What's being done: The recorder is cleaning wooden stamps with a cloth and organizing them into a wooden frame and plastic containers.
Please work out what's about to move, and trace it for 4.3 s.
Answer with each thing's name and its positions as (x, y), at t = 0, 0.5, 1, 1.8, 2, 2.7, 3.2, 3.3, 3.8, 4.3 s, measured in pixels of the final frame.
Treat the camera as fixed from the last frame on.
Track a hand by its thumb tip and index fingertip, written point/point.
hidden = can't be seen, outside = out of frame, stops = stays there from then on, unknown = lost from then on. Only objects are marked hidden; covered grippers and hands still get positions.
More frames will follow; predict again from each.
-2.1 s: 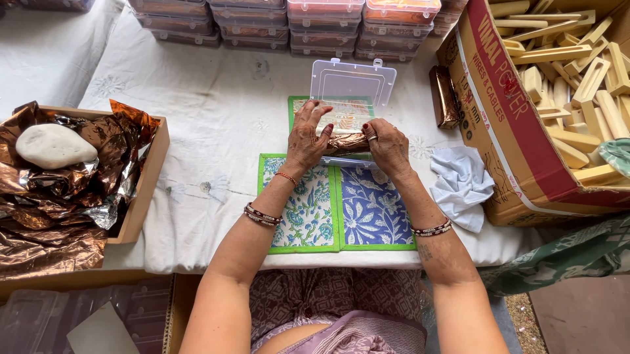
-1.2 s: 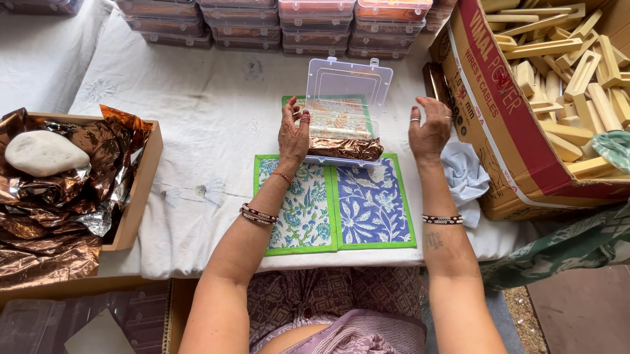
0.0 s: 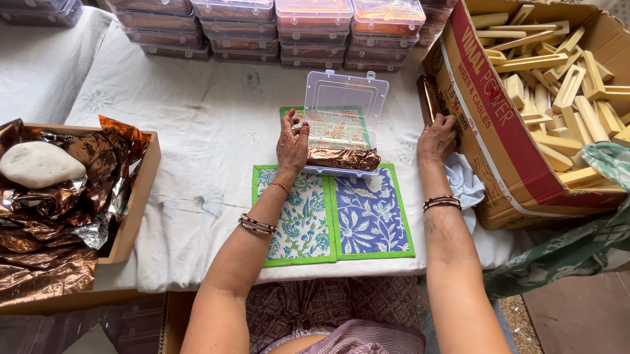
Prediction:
copper foil-wrapped piece: (430, 102) (424, 110) (425, 109) (402, 94) (372, 114) (347, 134) stops
left hand: (306, 123)/(293, 109) (305, 122)/(292, 109) (307, 124)/(292, 109) (312, 126)/(290, 101) (321, 131)/(296, 98) (325, 140)/(323, 124) (315, 126)/(313, 120) (315, 125)/(312, 119) (323, 133)/(317, 119) (314, 124)/(310, 122)
right hand: (425, 126)/(437, 117) (430, 125)/(436, 120) (426, 125)/(437, 120) (432, 114)/(420, 108) (407, 121)/(392, 116) (385, 125)/(371, 126) (374, 146)/(370, 123) (373, 145)/(370, 123) (379, 127)/(374, 116) (367, 144)/(367, 124)

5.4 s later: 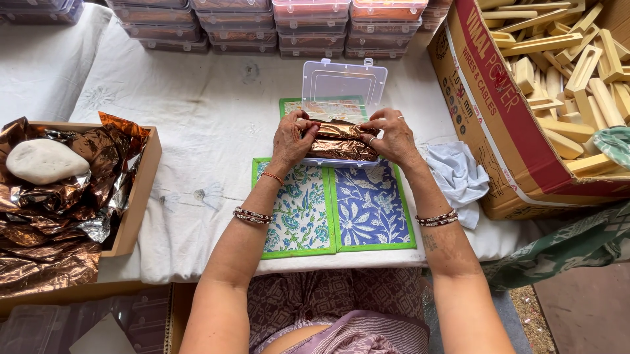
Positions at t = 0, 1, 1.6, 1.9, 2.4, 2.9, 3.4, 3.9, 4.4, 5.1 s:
clear plastic box with hinged lid: (342, 118) (339, 141) (338, 143) (339, 140) (342, 131) (331, 110) (332, 100) outside outside outside
left hand: (320, 133)/(318, 125) (311, 135)/(316, 114) (312, 127)/(302, 106) (312, 126)/(306, 101) (311, 117)/(291, 99) (308, 115)/(294, 103) (317, 120)/(313, 115) (234, 20)/(226, 23) outside outside
right hand: (361, 140)/(364, 129) (363, 130)/(361, 115) (358, 130)/(368, 122) (359, 128)/(370, 120) (372, 116)/(377, 107) (366, 118)/(372, 103) (365, 116)/(369, 103) (340, 135)/(336, 130) (328, 139)/(330, 135) (331, 138)/(332, 136)

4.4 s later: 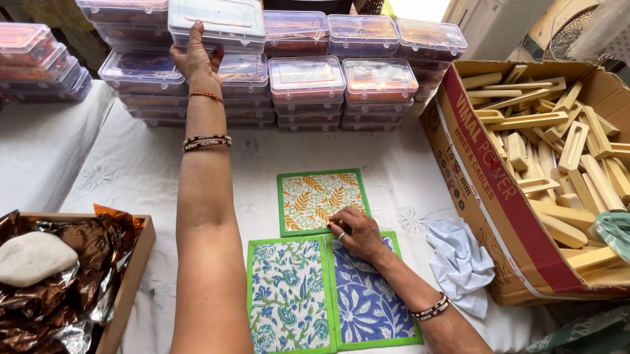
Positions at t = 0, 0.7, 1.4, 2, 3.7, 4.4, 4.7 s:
clear plastic box with hinged lid: (217, 24) (212, 7) (215, 9) hidden hidden hidden hidden
left hand: (202, 23)/(184, 31) (207, 12)/(174, 29) (228, 38)/(214, 13) outside unknown
right hand: (329, 227)/(332, 221) (333, 225)/(334, 221) (334, 221)/(334, 220) (336, 226)/(338, 224) (339, 224)/(342, 225) (342, 227)/(344, 224) (342, 231)/(342, 223)

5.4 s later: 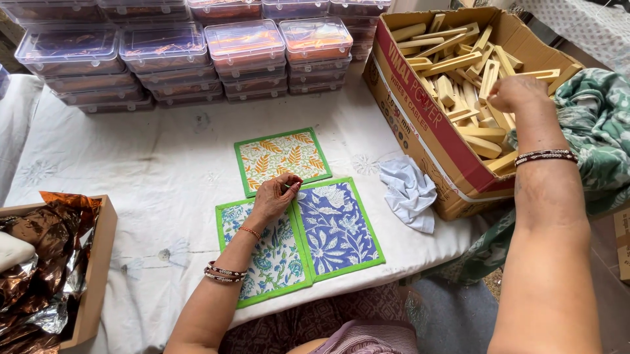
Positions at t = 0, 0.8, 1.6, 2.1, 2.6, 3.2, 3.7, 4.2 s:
pale blue cloth: (408, 191) (408, 191) (408, 191) (408, 191) (408, 191) (402, 182) (261, 171) (313, 163)
slotted wooden piece: hidden hidden (475, 80) (391, 99) (300, 175) (295, 163) (296, 150) (296, 174)
slotted wooden piece: hidden hidden (481, 61) (365, 94) (215, 201) (202, 196) stops
left hand: (299, 184)/(301, 183) (302, 184)/(304, 181) (299, 185)/(301, 182) (280, 165)/(276, 155) (276, 167)/(263, 153) (293, 177)/(280, 170) (251, 165)/(278, 166) (282, 169)/(288, 181)
right hand: (489, 97)/(490, 93) (495, 109)/(510, 104) (501, 79)/(496, 60) (419, 91)/(407, 78) (328, 174)/(321, 151) (388, 193)/(394, 182) (271, 174)/(270, 166) (313, 140)/(316, 146)

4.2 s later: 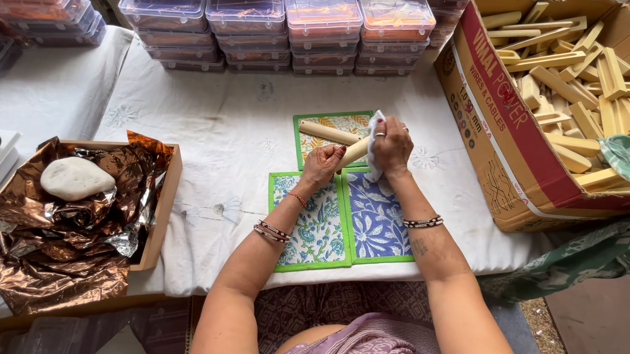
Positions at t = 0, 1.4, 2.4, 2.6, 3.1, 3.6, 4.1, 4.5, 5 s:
pale blue cloth: (376, 143) (350, 144) (381, 124) (339, 142) (387, 120) (355, 133) (406, 118) (356, 137) (357, 136)
slotted wooden piece: (354, 152) (350, 118) (358, 152) (367, 132) (360, 146) (362, 116) (367, 134) (302, 116) (322, 130)
slotted wooden piece: (328, 133) (328, 133) (328, 133) (328, 133) (328, 133) (328, 133) (328, 133) (333, 131) (343, 122)
left hand: (343, 145)/(344, 159) (343, 150)/(336, 128) (351, 156)/(345, 158) (329, 140)/(340, 148) (340, 140)/(351, 149) (342, 145)/(346, 136) (354, 152)/(358, 145) (315, 133)/(298, 120) (318, 145)/(303, 118)
right hand: (378, 121)/(379, 128) (341, 138)/(352, 127) (386, 119)/(389, 115) (333, 150)/(338, 137) (394, 115)/(392, 115) (350, 132)/(355, 121) (406, 111)/(410, 109) (354, 145)/(360, 124) (356, 145)/(357, 123)

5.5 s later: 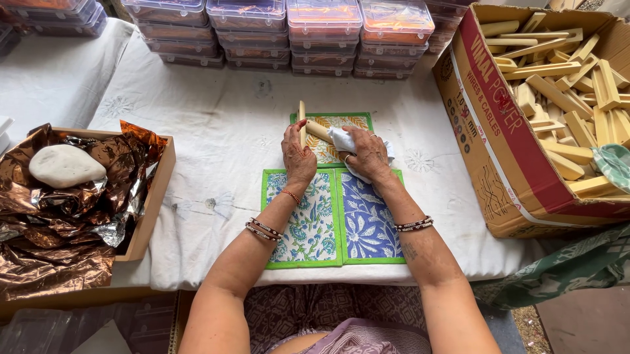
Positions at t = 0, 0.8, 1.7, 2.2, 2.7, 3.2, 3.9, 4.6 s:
pale blue cloth: (345, 142) (367, 137) (363, 134) (337, 128) (380, 126) (362, 127) (323, 133) (337, 138)
slotted wooden piece: (321, 132) (341, 152) (342, 153) (324, 145) (334, 130) (350, 151) (319, 144) (322, 135)
left hand: (306, 150)/(303, 121) (334, 161)/(325, 145) (342, 165)/(334, 151) (325, 142)/(338, 147) (345, 150)/(339, 146) (354, 162)/(346, 142) (308, 140)/(329, 131) (321, 136)/(310, 125)
right hand: (346, 155)/(346, 129) (365, 139)/(365, 128) (365, 131)/(371, 130) (330, 145)/(334, 133) (394, 122)/(385, 113) (370, 126)/(370, 113) (321, 154)/(326, 126) (340, 146)/(347, 134)

